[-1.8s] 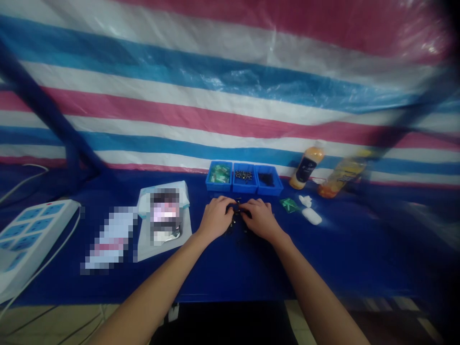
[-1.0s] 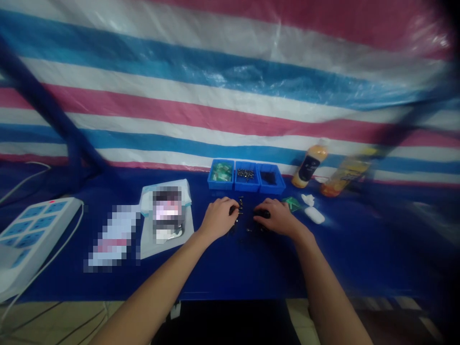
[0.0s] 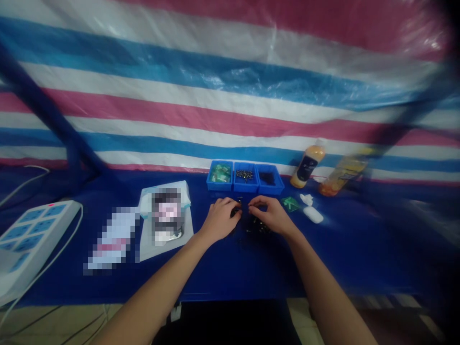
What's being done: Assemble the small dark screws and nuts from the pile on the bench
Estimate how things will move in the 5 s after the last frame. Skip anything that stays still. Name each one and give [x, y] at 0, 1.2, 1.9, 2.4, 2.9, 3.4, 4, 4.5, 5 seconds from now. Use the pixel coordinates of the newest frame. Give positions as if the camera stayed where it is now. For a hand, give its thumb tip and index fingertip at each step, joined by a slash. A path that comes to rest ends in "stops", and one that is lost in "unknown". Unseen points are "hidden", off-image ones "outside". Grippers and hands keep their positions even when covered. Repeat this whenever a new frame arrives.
left hand: [241, 211]/[242, 208] [238, 211]/[242, 209] [238, 210]/[241, 206] [240, 201]/[243, 205] [242, 204]/[242, 214] [242, 202]/[245, 200] [235, 208]/[238, 205] [234, 209]/[238, 207] [234, 203]/[237, 202]
right hand: [251, 208]/[250, 207] [240, 225]/[245, 220] [254, 207]/[246, 202] [248, 207]/[247, 199] [245, 209]/[245, 208] [258, 192]/[259, 199] [252, 209]/[248, 207] [243, 212]/[241, 213] [252, 202]/[244, 197]

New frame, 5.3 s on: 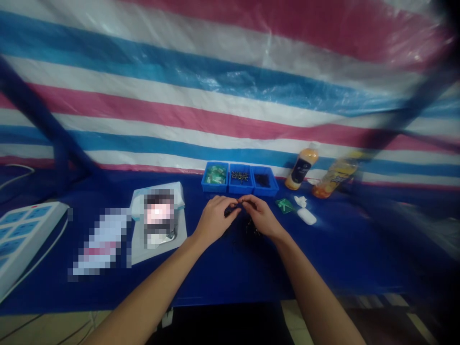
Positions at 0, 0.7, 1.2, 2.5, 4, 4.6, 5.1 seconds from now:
left hand: [238, 209]/[238, 204] [238, 209]/[238, 202] [226, 205]/[230, 199] [237, 208]/[237, 204] [231, 210]/[233, 206] [233, 211]/[236, 204] [230, 204]/[234, 199]

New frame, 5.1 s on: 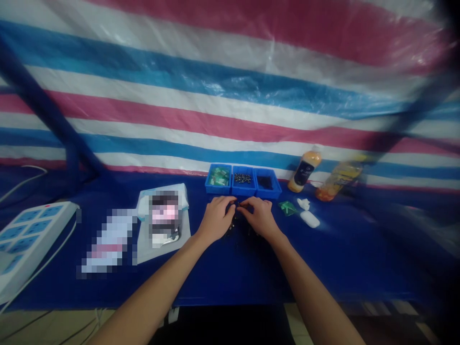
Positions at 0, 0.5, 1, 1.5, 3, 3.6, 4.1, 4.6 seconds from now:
left hand: [233, 206]/[237, 201] [233, 211]/[240, 210] [233, 214]/[241, 211] [236, 214]/[241, 212] [234, 212]/[237, 208] [238, 213]/[240, 210] stops
right hand: [240, 208]/[241, 207] [240, 210]/[242, 211] [239, 212]/[241, 212] [238, 213]/[241, 214] [254, 196]/[253, 194] [256, 216]/[250, 211] [250, 213]/[244, 212] [253, 214]/[248, 215]

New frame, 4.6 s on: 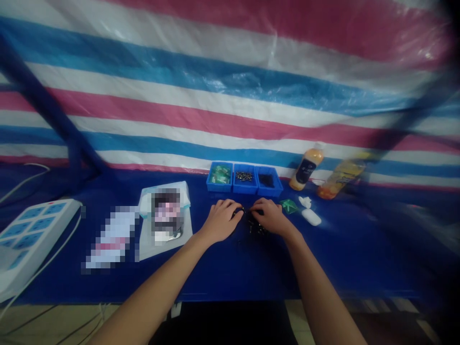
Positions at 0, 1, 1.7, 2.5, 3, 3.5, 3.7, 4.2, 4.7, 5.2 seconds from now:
right hand: [254, 212]/[249, 213] [251, 215]/[249, 216] [249, 208]/[245, 209] [248, 207]/[245, 206] [249, 207]/[246, 206] [253, 202]/[251, 202] [259, 194]/[260, 203] [248, 205]/[245, 206] [246, 207]/[245, 212] [244, 207]/[248, 213]

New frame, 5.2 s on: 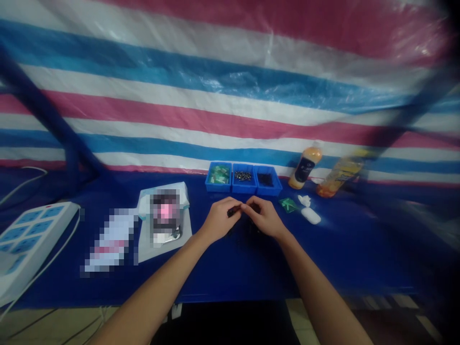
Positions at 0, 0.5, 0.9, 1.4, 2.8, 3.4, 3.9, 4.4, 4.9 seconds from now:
left hand: [240, 210]/[244, 209] [241, 206]/[243, 204] [237, 205]/[240, 205] [237, 213]/[241, 212] [236, 200]/[239, 200] [238, 210]/[239, 208] [241, 207]/[242, 205] [241, 206]/[242, 211] [240, 203]/[242, 200]
right hand: [243, 207]/[247, 213] [253, 199]/[254, 205] [255, 195]/[257, 193] [245, 212]/[243, 213] [248, 197]/[248, 193] [253, 214]/[250, 215] [249, 206]/[242, 201] [244, 209]/[242, 201] [250, 199]/[250, 210]

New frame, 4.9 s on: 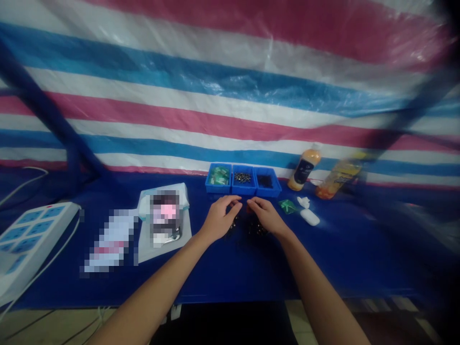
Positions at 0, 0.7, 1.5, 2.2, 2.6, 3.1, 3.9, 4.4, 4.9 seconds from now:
right hand: [249, 200]/[250, 211] [252, 211]/[248, 210] [243, 211]/[241, 210] [246, 204]/[247, 213] [261, 193]/[261, 198] [243, 218]/[246, 216] [245, 211]/[242, 209] [244, 206]/[243, 211] [260, 195]/[264, 190]

